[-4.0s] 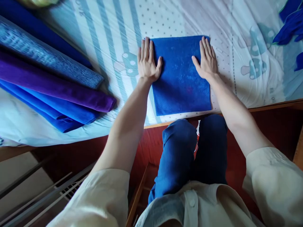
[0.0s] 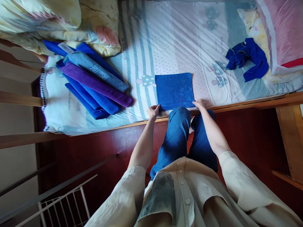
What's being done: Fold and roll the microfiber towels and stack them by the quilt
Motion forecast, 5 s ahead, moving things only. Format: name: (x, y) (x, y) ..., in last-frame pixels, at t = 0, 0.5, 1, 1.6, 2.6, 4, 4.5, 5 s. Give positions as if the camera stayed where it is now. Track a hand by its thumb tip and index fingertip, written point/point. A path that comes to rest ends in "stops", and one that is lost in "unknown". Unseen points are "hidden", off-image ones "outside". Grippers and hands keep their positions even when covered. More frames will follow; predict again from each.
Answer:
left hand: (159, 105)/(159, 107) (159, 105)/(159, 107) (158, 104)/(158, 106) (162, 111)/(164, 107) (159, 110)/(163, 109) (156, 105)/(157, 104) stops

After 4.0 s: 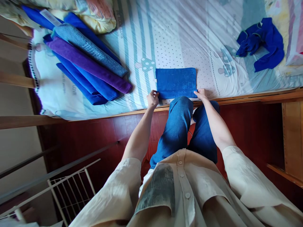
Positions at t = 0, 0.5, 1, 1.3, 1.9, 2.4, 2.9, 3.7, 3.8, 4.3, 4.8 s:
left hand: (157, 93)/(158, 92) (157, 93)/(158, 93) (157, 93)/(157, 93) (158, 93)/(157, 94) (158, 93)/(157, 93) (164, 100)/(166, 91) (162, 95)/(167, 91) (158, 88)/(157, 89) (158, 87)/(157, 88) (157, 91)/(156, 91) (157, 91)/(157, 92)
right hand: (193, 92)/(197, 94) (192, 92)/(197, 94) (190, 91)/(197, 94) (192, 92)/(198, 94) (193, 92)/(196, 94) (189, 97)/(187, 91) (193, 94)/(189, 89) (191, 87)/(193, 88) (191, 87)/(194, 89) unknown

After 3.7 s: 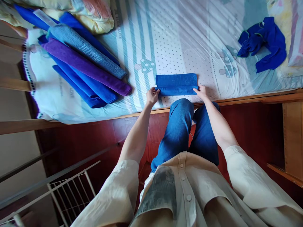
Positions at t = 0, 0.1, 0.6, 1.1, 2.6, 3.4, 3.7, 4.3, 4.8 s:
blue microfiber towel: (177, 84) (177, 85) (176, 88) (176, 88) (176, 88) (177, 91) (177, 90) (178, 90) (180, 90)
left hand: (158, 90)/(157, 91) (158, 89)/(157, 90) (157, 93)/(157, 93) (157, 93)/(157, 94) (162, 96)/(166, 92) (159, 87)/(157, 91) (158, 87)/(156, 91) (153, 95)/(153, 94) (163, 90)/(160, 90)

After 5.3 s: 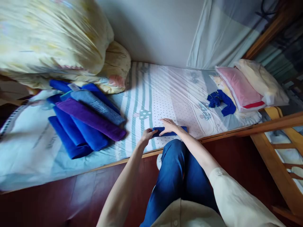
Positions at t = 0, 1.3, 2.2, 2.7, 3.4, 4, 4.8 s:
blue microfiber towel: (169, 131) (97, 131) (97, 129) (103, 128) stops
blue microfiber towel with green trim: (214, 99) (214, 99) (214, 99) (214, 99) (214, 99) (214, 99) (189, 127)
right hand: (161, 135)/(158, 121) (67, 138)/(75, 128) unknown

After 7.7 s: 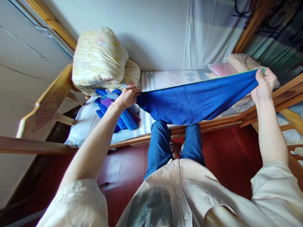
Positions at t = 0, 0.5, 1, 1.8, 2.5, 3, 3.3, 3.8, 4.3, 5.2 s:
blue microfiber towel with green trim: (195, 101) (182, 98) (174, 103) (173, 88) (171, 102) (171, 104) stops
left hand: (143, 92)/(144, 94) (127, 74)/(126, 81) (124, 80)/(123, 83) (126, 68)/(128, 69) (142, 115)/(145, 117) (144, 122)/(147, 123) (143, 127)/(145, 128) (155, 117)/(154, 114) (163, 118)/(162, 114) (161, 118)/(160, 115)
right hand: (258, 70)/(253, 73) (240, 84)/(238, 82) (229, 97)/(230, 95) (210, 78)/(210, 76) (200, 109)/(198, 109) (199, 115)/(196, 117) (201, 117)/(198, 118) (189, 112)/(187, 112) (165, 116)/(162, 113) (193, 111)/(193, 108)

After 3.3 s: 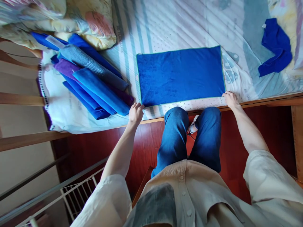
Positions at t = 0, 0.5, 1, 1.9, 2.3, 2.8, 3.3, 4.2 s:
left hand: (141, 108)/(145, 109) (156, 96)/(155, 89) (169, 95)/(166, 88) (166, 96)/(164, 89) (191, 85)/(190, 78) (147, 85)/(147, 84) (176, 76)/(175, 72) (145, 57)/(143, 56)
right hand: (226, 98)/(220, 97) (208, 88)/(205, 88) (170, 91)/(167, 86) (215, 85)/(214, 79) stops

